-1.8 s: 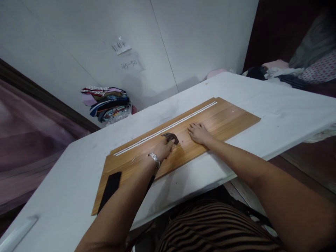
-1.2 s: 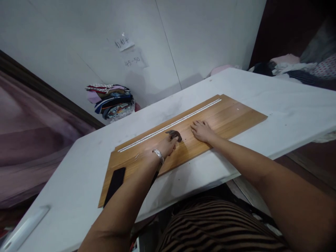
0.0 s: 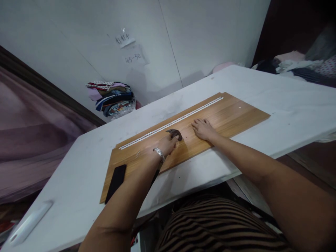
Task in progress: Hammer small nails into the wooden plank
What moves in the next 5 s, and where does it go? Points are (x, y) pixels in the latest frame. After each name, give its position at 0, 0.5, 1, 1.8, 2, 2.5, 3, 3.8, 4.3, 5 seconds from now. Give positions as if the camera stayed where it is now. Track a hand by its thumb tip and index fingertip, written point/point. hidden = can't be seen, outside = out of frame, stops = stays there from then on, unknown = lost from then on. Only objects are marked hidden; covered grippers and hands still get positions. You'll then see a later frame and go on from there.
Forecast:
claw hammer with yellow and black handle: (164, 155) (164, 156) (164, 155) (163, 154) (164, 154) (164, 154) (163, 155) (162, 154) (175, 150) (204, 135)
left hand: (178, 137)/(178, 140) (178, 137)/(178, 139) (178, 136)/(178, 139) (177, 135)/(177, 137) (177, 136)/(177, 138) (177, 136)/(177, 139) (177, 136)/(178, 138) (177, 134)/(177, 136) (173, 116)/(176, 124) (152, 135)/(155, 138)
right hand: (193, 127)/(192, 128) (194, 127)/(192, 128) (193, 127)/(192, 128) (193, 127)/(192, 128) (194, 127)/(192, 128) (194, 127)/(192, 128) (194, 128)/(192, 127) (194, 128)/(192, 128) (177, 132)/(174, 129) (192, 136)/(185, 131)

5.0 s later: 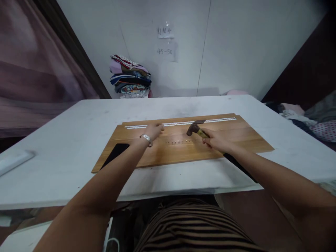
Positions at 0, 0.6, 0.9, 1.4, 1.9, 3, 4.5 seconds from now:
left hand: (165, 126)/(166, 130) (161, 135)/(162, 137) stops

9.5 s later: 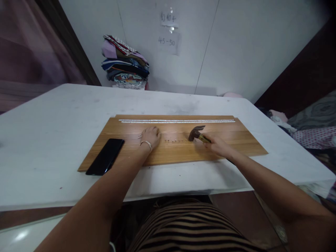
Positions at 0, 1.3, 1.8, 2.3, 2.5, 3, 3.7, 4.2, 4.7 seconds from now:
claw hammer with yellow and black handle: (212, 144) (212, 143) (212, 144) (212, 144) (212, 144) (214, 142) (209, 134) stops
left hand: (159, 133)/(160, 133) (159, 132)/(160, 133) (159, 132)/(160, 133) (159, 132)/(159, 132) (159, 132)/(159, 133) (155, 130)/(158, 129) (139, 139)/(141, 141) (138, 139)/(138, 142) (144, 138)/(143, 138)
right hand: (204, 144)/(197, 139) (206, 144)/(198, 137) (206, 144)/(198, 138) (205, 144)/(197, 138) (205, 144)/(197, 137) (205, 141)/(199, 135) (199, 132)/(195, 129) (198, 130)/(198, 130) (197, 130)/(198, 128)

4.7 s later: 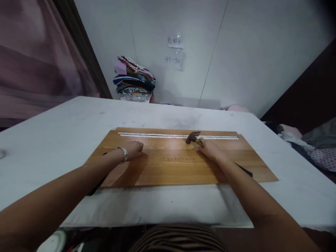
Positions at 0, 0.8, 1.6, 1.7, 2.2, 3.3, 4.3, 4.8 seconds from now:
claw hammer with yellow and black handle: (211, 150) (213, 150) (213, 150) (213, 150) (213, 150) (217, 161) (221, 174) (222, 174)
small metal nail: hidden (190, 155) (191, 157) (191, 157) (191, 159) (194, 160) stops
left hand: (142, 153)/(140, 152) (189, 154)/(190, 154) (189, 156)/(191, 158) (189, 156)/(191, 158) (189, 157)/(191, 159) (160, 145)/(160, 144) stops
right hand: (197, 146)/(198, 145) (197, 146)/(199, 143) (197, 146)/(199, 144) (197, 146)/(199, 144) (197, 146)/(199, 143) (200, 148)/(204, 148) (204, 157)/(201, 156) (204, 158)/(201, 155)

